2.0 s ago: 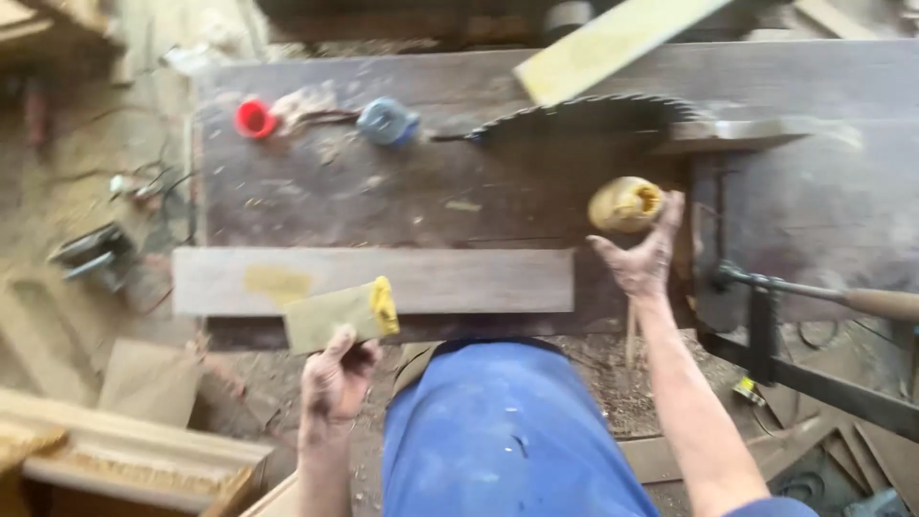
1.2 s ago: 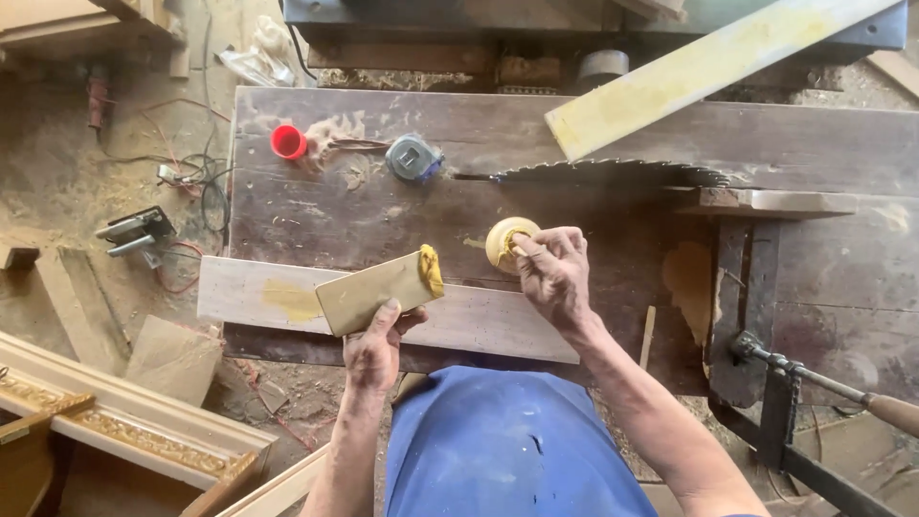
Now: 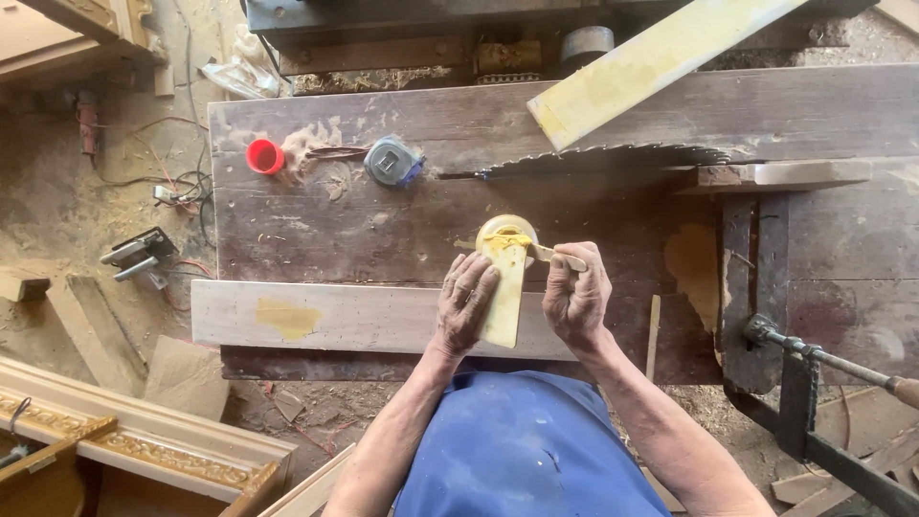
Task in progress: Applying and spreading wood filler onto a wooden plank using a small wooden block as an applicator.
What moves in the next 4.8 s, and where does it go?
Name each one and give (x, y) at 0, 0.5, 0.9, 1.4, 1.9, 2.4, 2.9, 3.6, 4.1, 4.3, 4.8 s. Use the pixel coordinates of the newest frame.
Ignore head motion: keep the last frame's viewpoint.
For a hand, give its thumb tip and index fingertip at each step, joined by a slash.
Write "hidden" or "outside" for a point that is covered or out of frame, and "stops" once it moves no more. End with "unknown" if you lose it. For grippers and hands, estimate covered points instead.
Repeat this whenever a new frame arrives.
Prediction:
flat pale yellow scraper block: (504, 290) (484, 288) (465, 292) (480, 300) (463, 290) (473, 295) (462, 292) (445, 274) (438, 278) (441, 273) (452, 282)
filler-coated wooden stick: (554, 256) (543, 253) (541, 250) (546, 259) (541, 259) (549, 269) (543, 261) (535, 256) stops
left hand: (488, 291)/(497, 272) (463, 288)/(479, 270) (444, 293)/(462, 276) (463, 301)/(477, 284) (459, 295)/(462, 275) (461, 298)/(469, 282) (447, 296)/(457, 281) (443, 283)/(451, 275) (443, 290)/(437, 275) (446, 288)/(438, 272) (457, 294)/(449, 275)
right hand: (557, 258)/(557, 250) (551, 257)/(550, 248) (547, 253)/(549, 246) (560, 266)/(560, 258) (553, 271)/(552, 261) (565, 284)/(563, 274) (558, 273)/(554, 264) (549, 268)/(544, 257) (544, 255)/(540, 250) (540, 255)/(537, 250) (536, 256)/(532, 251)

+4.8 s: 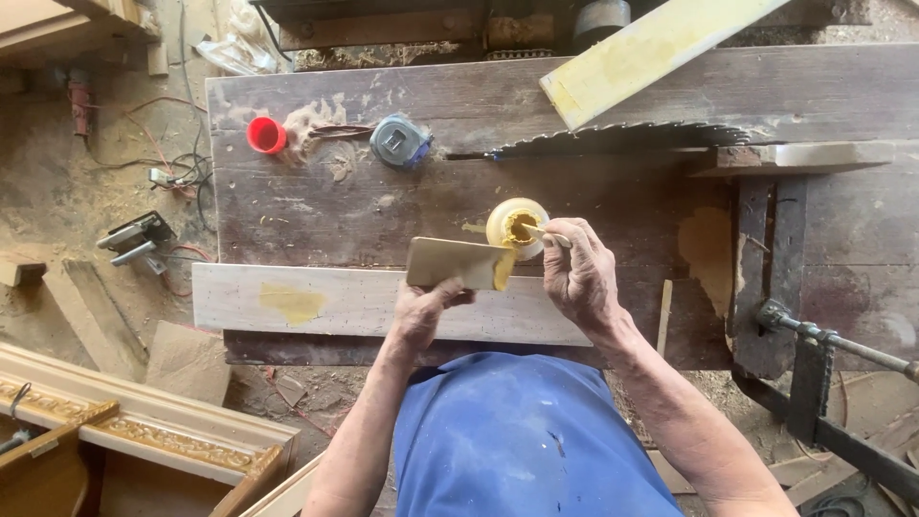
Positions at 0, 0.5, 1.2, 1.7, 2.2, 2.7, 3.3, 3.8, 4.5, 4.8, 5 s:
flat pale yellow scraper block: (459, 264) (440, 252) (459, 261) (446, 263) (450, 249) (479, 265) (469, 265) (470, 275) (460, 270) (481, 269) (489, 268)
filler-coated wooden stick: (543, 234) (543, 226) (538, 223) (560, 236) (583, 243) (564, 257) (557, 252) (557, 254) (560, 255) (549, 252) (550, 252)
left hand: (464, 277)/(456, 257) (443, 269)/(434, 251) (465, 275)/(459, 259) (444, 285)/(444, 269) (454, 267)/(462, 258) (486, 279)/(487, 245) (453, 298)/(453, 264) (453, 275)/(478, 246) (433, 258)/(484, 259) (473, 278)/(483, 249) (489, 287)/(489, 254)
right hand: (548, 236)/(544, 231) (540, 225)/(540, 223) (536, 223)/(529, 218) (575, 231)/(567, 232) (610, 240)/(605, 239) (585, 278)/(592, 266) (581, 273)/(572, 260) (577, 270)/(572, 260) (582, 273)/(576, 263) (575, 279)/(568, 266) (571, 276)/(564, 262)

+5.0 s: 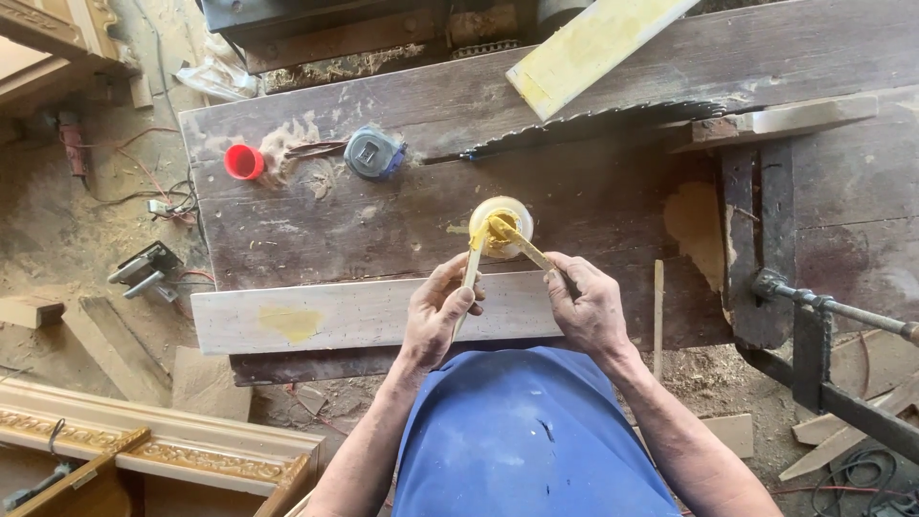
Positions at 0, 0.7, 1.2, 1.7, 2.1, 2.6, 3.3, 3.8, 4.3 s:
flat pale yellow scraper block: (470, 271) (399, 307) (371, 361) (360, 375) (355, 377) (331, 382) (376, 359) (408, 359) (394, 358)
filler-coated wooden stick: (528, 248) (513, 291) (461, 329) (464, 330) (484, 332) (501, 338) (493, 343) (446, 355) (445, 352)
left hand: (470, 291)/(469, 256) (392, 319)/(399, 283) (374, 392)/(366, 356) (361, 407)/(354, 362) (357, 408)/(352, 362) (317, 389)/(344, 368) (381, 386)/(362, 345) (392, 349)/(419, 357) (387, 369)/(400, 346)
right hand: (552, 270)/(543, 257) (543, 305)/(530, 299) (481, 353)/(475, 342) (476, 358)/(469, 343) (493, 365)/(487, 344) (505, 377)/(503, 362) (495, 381)/(501, 354) (456, 398)/(456, 370) (462, 378)/(451, 354)

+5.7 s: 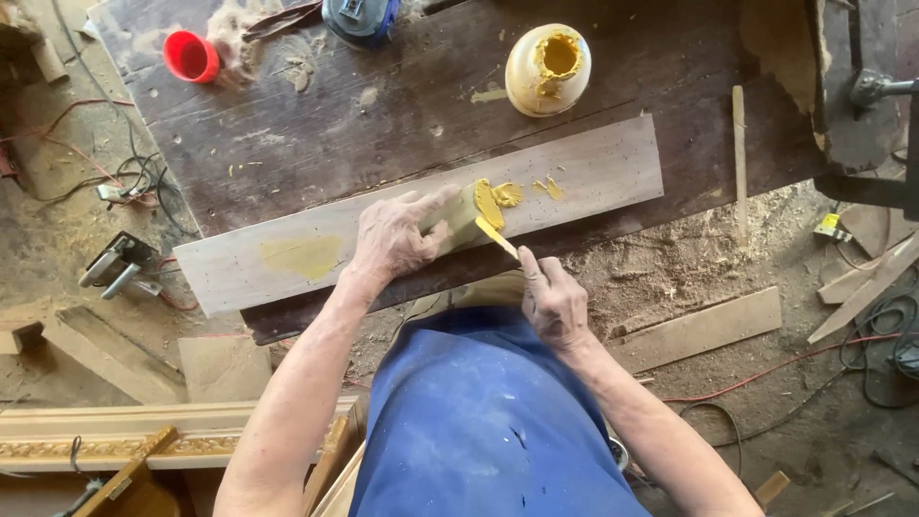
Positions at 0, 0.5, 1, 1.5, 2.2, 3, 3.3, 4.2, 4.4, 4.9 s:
flat pale yellow scraper block: (465, 215) (462, 216) (457, 217) (462, 217) (456, 222) (449, 218) (446, 217) (435, 241) (425, 245) (438, 270)
filler-coated wooden stick: (501, 241) (521, 222) (489, 217) (509, 207) (520, 223) (508, 223) (489, 221) (548, 237) (568, 226) (611, 209)
left hand: (443, 228)/(455, 193) (442, 228)/(452, 194) (443, 227)/(452, 193) (442, 229)/(450, 195) (439, 230)/(443, 199) (436, 247)/(446, 244) (433, 247)/(444, 245) (410, 265)/(428, 259) (397, 276)/(417, 270) (442, 309)/(447, 295)
right hand: (536, 276)/(523, 254) (553, 263)/(540, 237) (519, 260)/(504, 230) (536, 249)/(525, 219) (549, 273)/(537, 245) (544, 264)/(531, 237) (524, 262)/(508, 233) (562, 259)/(559, 261) (588, 252)/(582, 251) (631, 234)/(619, 234)

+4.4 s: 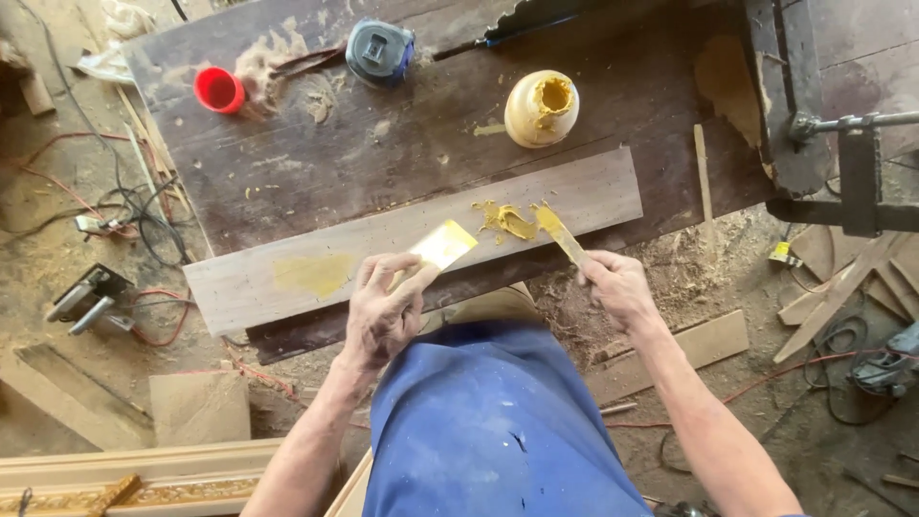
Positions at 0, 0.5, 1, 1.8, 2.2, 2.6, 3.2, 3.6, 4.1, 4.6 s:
flat pale yellow scraper block: (439, 251) (449, 277) (526, 233) (558, 207) (597, 219) (483, 240) (614, 230) (580, 209) (537, 236) (602, 237)
filler-coated wooden stick: (563, 237) (600, 221) (609, 165) (628, 156) (631, 155) (636, 152) (641, 160) (640, 162) (638, 174) (594, 207)
left hand: (413, 281)/(433, 274) (453, 314)/(457, 300) (519, 254)/(527, 224) (550, 228)/(538, 202) (584, 250)/(584, 211) (477, 248)/(474, 245) (606, 243)/(610, 223) (568, 234)/(567, 201) (533, 247)/(541, 228) (594, 252)/(609, 220)
right hand: (581, 259)/(576, 259) (619, 242)/(607, 243) (609, 209)/(630, 193) (618, 205)/(643, 187) (619, 204)/(644, 185) (627, 203)/(647, 185) (628, 205)/(647, 190) (629, 205)/(646, 192) (628, 214)/(647, 205) (616, 234)/(615, 248)

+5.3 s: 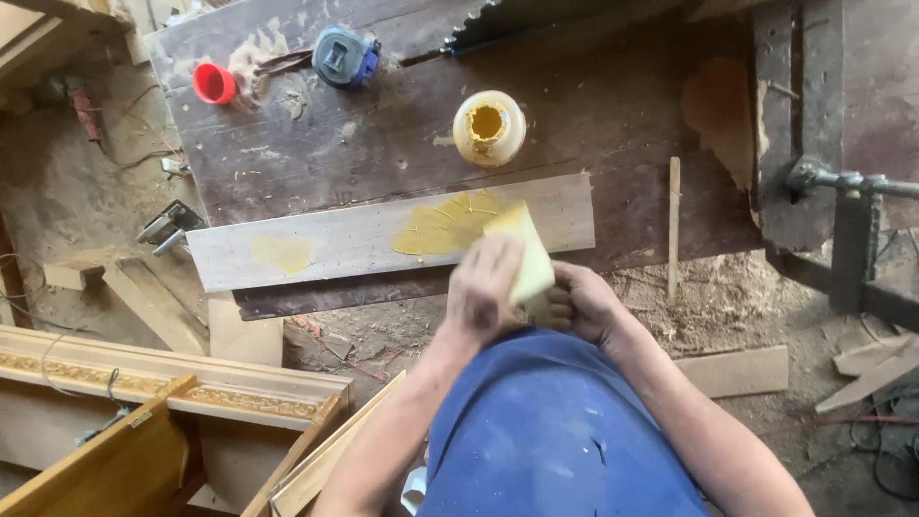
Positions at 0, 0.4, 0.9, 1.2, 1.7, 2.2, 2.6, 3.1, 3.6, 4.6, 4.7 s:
flat pale yellow scraper block: (523, 251) (538, 284) (510, 234) (429, 241) (379, 245) (516, 242) (478, 238) (494, 226) (504, 276) (351, 252) (370, 239)
filler-coated wooden stick: (532, 230) (529, 224) (545, 252) (560, 161) (604, 156) stops
left hand: (519, 267)/(524, 246) (539, 302)/(533, 264) (496, 258)/(508, 227) (446, 251)/(435, 241) (394, 254)/(373, 243) (505, 262)/(505, 236) (471, 260)/(462, 229) (486, 261)/(484, 218) (503, 290)/(509, 274) (413, 273)/(405, 243) (424, 267)/(418, 240)
right hand: (545, 270)/(545, 275) (550, 255)/(563, 276) (553, 256)/(565, 291) (587, 188)/(587, 201) (586, 222)/(588, 189) (559, 257)/(573, 212) (559, 255)/(573, 214) (557, 254)/(574, 214) (565, 255)/(575, 215) stops

